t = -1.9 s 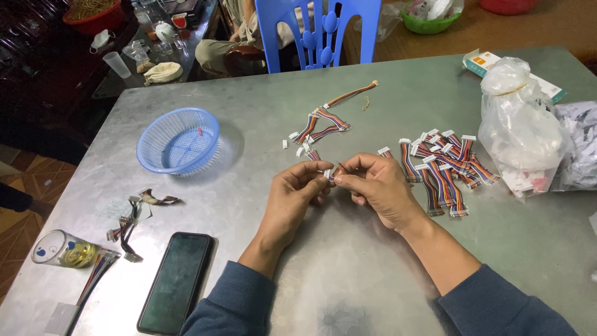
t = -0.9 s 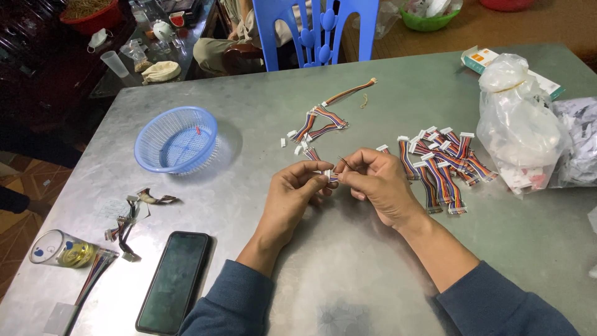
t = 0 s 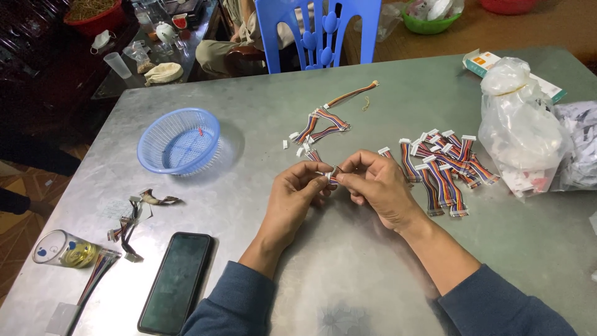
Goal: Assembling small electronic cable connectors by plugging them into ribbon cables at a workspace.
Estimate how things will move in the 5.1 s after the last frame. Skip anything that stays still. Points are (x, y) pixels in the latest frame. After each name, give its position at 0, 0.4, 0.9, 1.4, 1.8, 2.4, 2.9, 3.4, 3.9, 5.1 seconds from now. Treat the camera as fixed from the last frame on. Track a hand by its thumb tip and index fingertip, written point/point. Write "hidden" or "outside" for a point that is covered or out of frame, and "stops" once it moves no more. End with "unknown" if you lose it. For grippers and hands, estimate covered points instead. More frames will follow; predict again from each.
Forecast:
multicolored ribbon cable with white plugs: (334, 180) (334, 179) (335, 181) (334, 181) (335, 180) (337, 181) (335, 181) (336, 180) (335, 179) (368, 168)
multicolored ribbon cable with loose wire ends: (313, 156) (313, 156) (313, 156) (313, 156) (313, 156) (313, 156) (313, 156) (313, 156) (313, 156) (321, 176)
left hand: (327, 179)/(331, 169) (329, 173)/(330, 169) (329, 181)/(332, 169) (328, 181)/(332, 169) (327, 181)/(331, 170) (330, 179)/(334, 170) (330, 179)/(334, 170) (330, 177)/(334, 169) (328, 178)/(334, 170) (315, 188)/(309, 188)
right hand: (336, 179)/(340, 176) (331, 182)/(337, 179) (339, 180)/(343, 178) (336, 180)/(342, 178) (336, 176)/(340, 173) (341, 179)/(344, 178) (339, 183)/(341, 179) (339, 182)/(341, 179) (335, 181)/(336, 177) (349, 176)/(348, 172)

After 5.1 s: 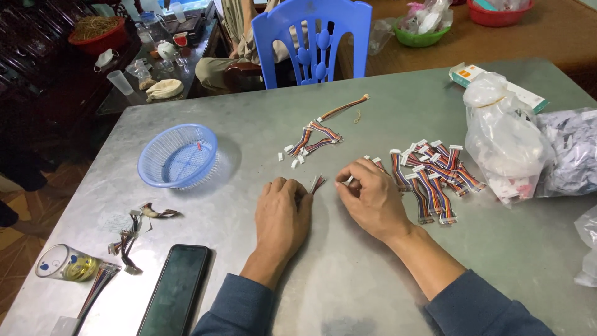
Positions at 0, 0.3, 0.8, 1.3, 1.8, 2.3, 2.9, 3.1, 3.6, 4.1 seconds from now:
multicolored ribbon cable with white plugs: (351, 179) (368, 165) stops
multicolored ribbon cable with loose wire ends: (313, 187) (311, 191) (311, 191) (316, 198) (319, 171) (326, 176) (332, 177) (330, 179) (335, 177) (324, 176)
left hand: (308, 199)/(303, 199) (328, 192)/(292, 157) (306, 190)/(291, 175) (306, 208)/(304, 197) (315, 189)/(309, 181) (328, 199)/(328, 197) (328, 197)/(330, 201) (325, 196)/(327, 199) (330, 197)/(333, 200) (324, 193)/(326, 194)
right hand: (340, 186)/(339, 183) (336, 193)/(334, 192) (338, 193)/(338, 192) (338, 193)/(338, 192) (324, 180)/(326, 181) (325, 187)/(327, 183) (323, 185)/(326, 183) (323, 187)/(325, 185) (328, 178)/(329, 175) (347, 155)/(341, 165)

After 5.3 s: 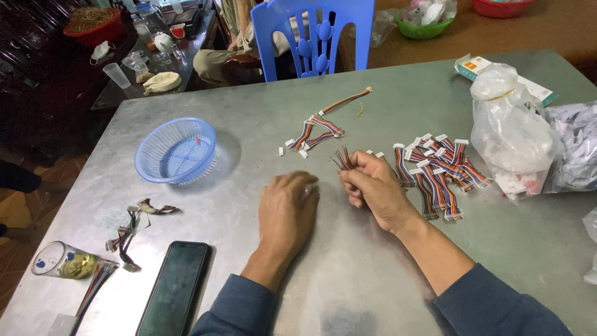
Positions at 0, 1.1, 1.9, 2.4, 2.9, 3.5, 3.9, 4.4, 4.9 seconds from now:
multicolored ribbon cable with loose wire ends: (345, 165) (339, 174) (336, 177) (335, 177) (335, 177) (335, 179) (341, 192) (335, 179) (336, 177)
small white plastic connector: hidden (312, 177) (319, 178) stops
left hand: (314, 193)/(317, 181) (313, 178)/(313, 171) (315, 183)/(319, 169) (315, 184)/(319, 168) (315, 184)/(318, 167) (317, 185)/(320, 169) (314, 186)/(320, 173) (320, 182)/(321, 178) (317, 188)/(321, 173)
right hand: (339, 172)/(343, 173) (330, 183)/(331, 180) (325, 187)/(328, 182) (325, 188)/(328, 183) (327, 189)/(328, 183) (325, 190)/(327, 183) (326, 191)/(327, 187) (326, 186)/(328, 183) (330, 187)/(333, 182)

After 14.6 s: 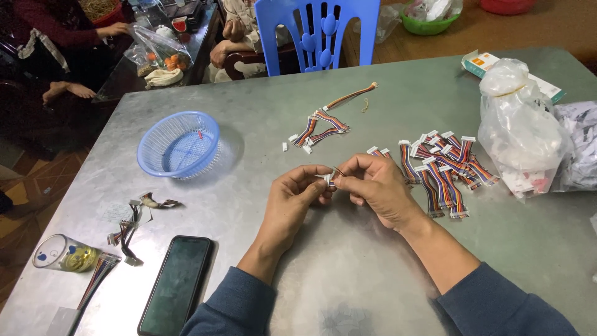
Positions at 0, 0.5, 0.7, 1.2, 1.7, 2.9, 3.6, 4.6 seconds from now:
left hand: (325, 183)/(330, 171) (327, 179)/(330, 171) (327, 177)/(330, 174) (326, 181)/(330, 172) (325, 180)/(331, 171) (327, 180)/(330, 177) (326, 181)/(332, 174) (315, 173)/(316, 160)

